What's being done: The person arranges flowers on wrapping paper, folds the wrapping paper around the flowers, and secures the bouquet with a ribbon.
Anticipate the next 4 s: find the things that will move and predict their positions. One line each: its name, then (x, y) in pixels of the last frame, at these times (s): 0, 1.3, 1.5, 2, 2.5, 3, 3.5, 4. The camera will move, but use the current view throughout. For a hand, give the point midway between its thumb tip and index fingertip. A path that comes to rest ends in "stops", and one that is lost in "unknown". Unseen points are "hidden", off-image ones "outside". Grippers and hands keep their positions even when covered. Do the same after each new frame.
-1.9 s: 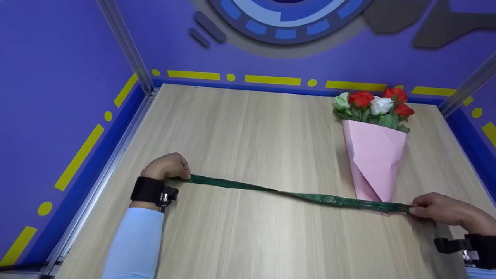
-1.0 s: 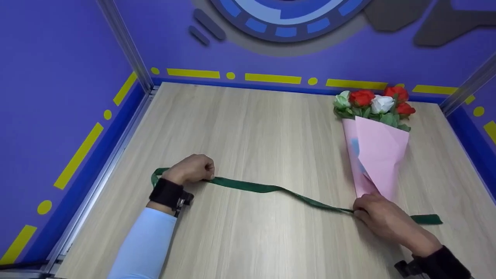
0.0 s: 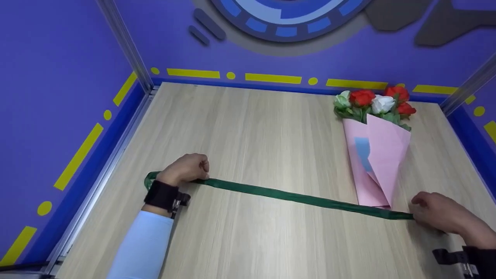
rose bouquet in pink wrapping paper: (375, 146) (369, 146) (368, 144) (364, 141) (361, 142) (346, 139) (320, 139) (311, 134)
left hand: (211, 178) (225, 174) (219, 180) (214, 188) (237, 172) (272, 160) (285, 140) (282, 136)

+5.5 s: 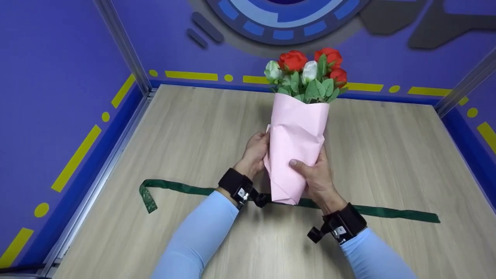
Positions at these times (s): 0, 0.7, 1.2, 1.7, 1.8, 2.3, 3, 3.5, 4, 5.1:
rose bouquet in pink wrapping paper: (298, 128) (294, 127) (293, 131) (297, 134) (296, 133) (295, 154) (294, 158) stops
left hand: (277, 135) (275, 131) (290, 140) (292, 146) (292, 147) (290, 162) (279, 160) (279, 159) (278, 159) (218, 189)
right hand: (299, 153) (297, 155) (303, 152) (306, 148) (305, 150) (307, 161) (308, 166) (312, 165) (313, 165) (345, 191)

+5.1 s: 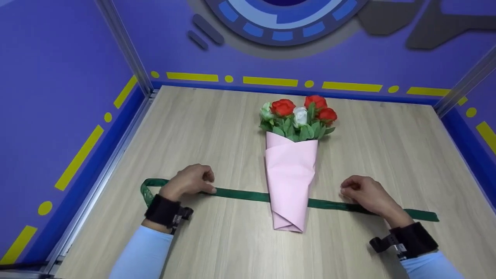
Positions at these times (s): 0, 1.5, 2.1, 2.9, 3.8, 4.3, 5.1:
green ribbon: (290, 201) (290, 200) (290, 200) (295, 196) (295, 177) stops
left hand: (218, 189) (234, 147) (295, 145) (313, 158) (308, 156) (305, 158) (310, 166)
right hand: (342, 191) (353, 169) (328, 147) (343, 130) (316, 157) (308, 169) (312, 170)

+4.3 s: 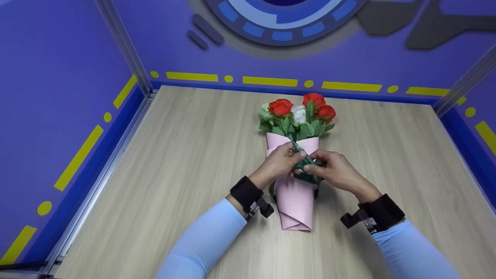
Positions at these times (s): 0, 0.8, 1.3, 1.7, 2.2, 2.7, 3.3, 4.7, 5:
green ribbon: (298, 176) (299, 175) (298, 177) (298, 177) (297, 178) (296, 179) (296, 190) (303, 192) (304, 193)
left hand: (306, 157) (311, 166) (310, 170) (303, 174) (294, 169) (270, 177) (273, 193) (253, 188) (249, 188)
right hand: (309, 168) (313, 169) (312, 172) (313, 173) (318, 175) (337, 186) (329, 193) (348, 204) (350, 204)

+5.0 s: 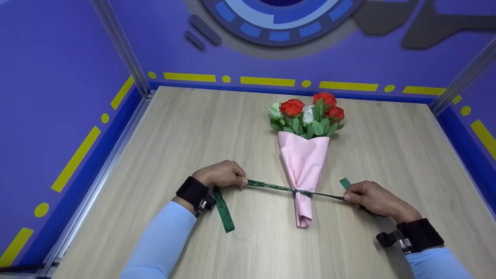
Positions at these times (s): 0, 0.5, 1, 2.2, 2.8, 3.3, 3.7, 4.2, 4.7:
left hand: (247, 188) (250, 187) (283, 192) (273, 187) (266, 170) (287, 163) (299, 166) (295, 167) (293, 166)
right hand: (348, 202) (339, 193) (324, 199) (329, 196) (334, 190) (310, 182) (292, 185) (343, 194) (368, 205)

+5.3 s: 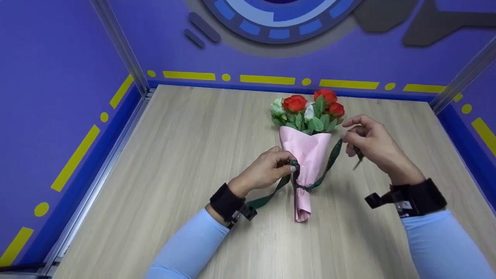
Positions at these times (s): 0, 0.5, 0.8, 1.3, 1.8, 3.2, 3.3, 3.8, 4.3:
left hand: (297, 171) (300, 176) (298, 173) (290, 185) (275, 193) (287, 191) (296, 192) (323, 192) (307, 172)
right hand: (344, 135) (290, 138) (294, 158) (306, 177) (302, 177) (310, 165) stops

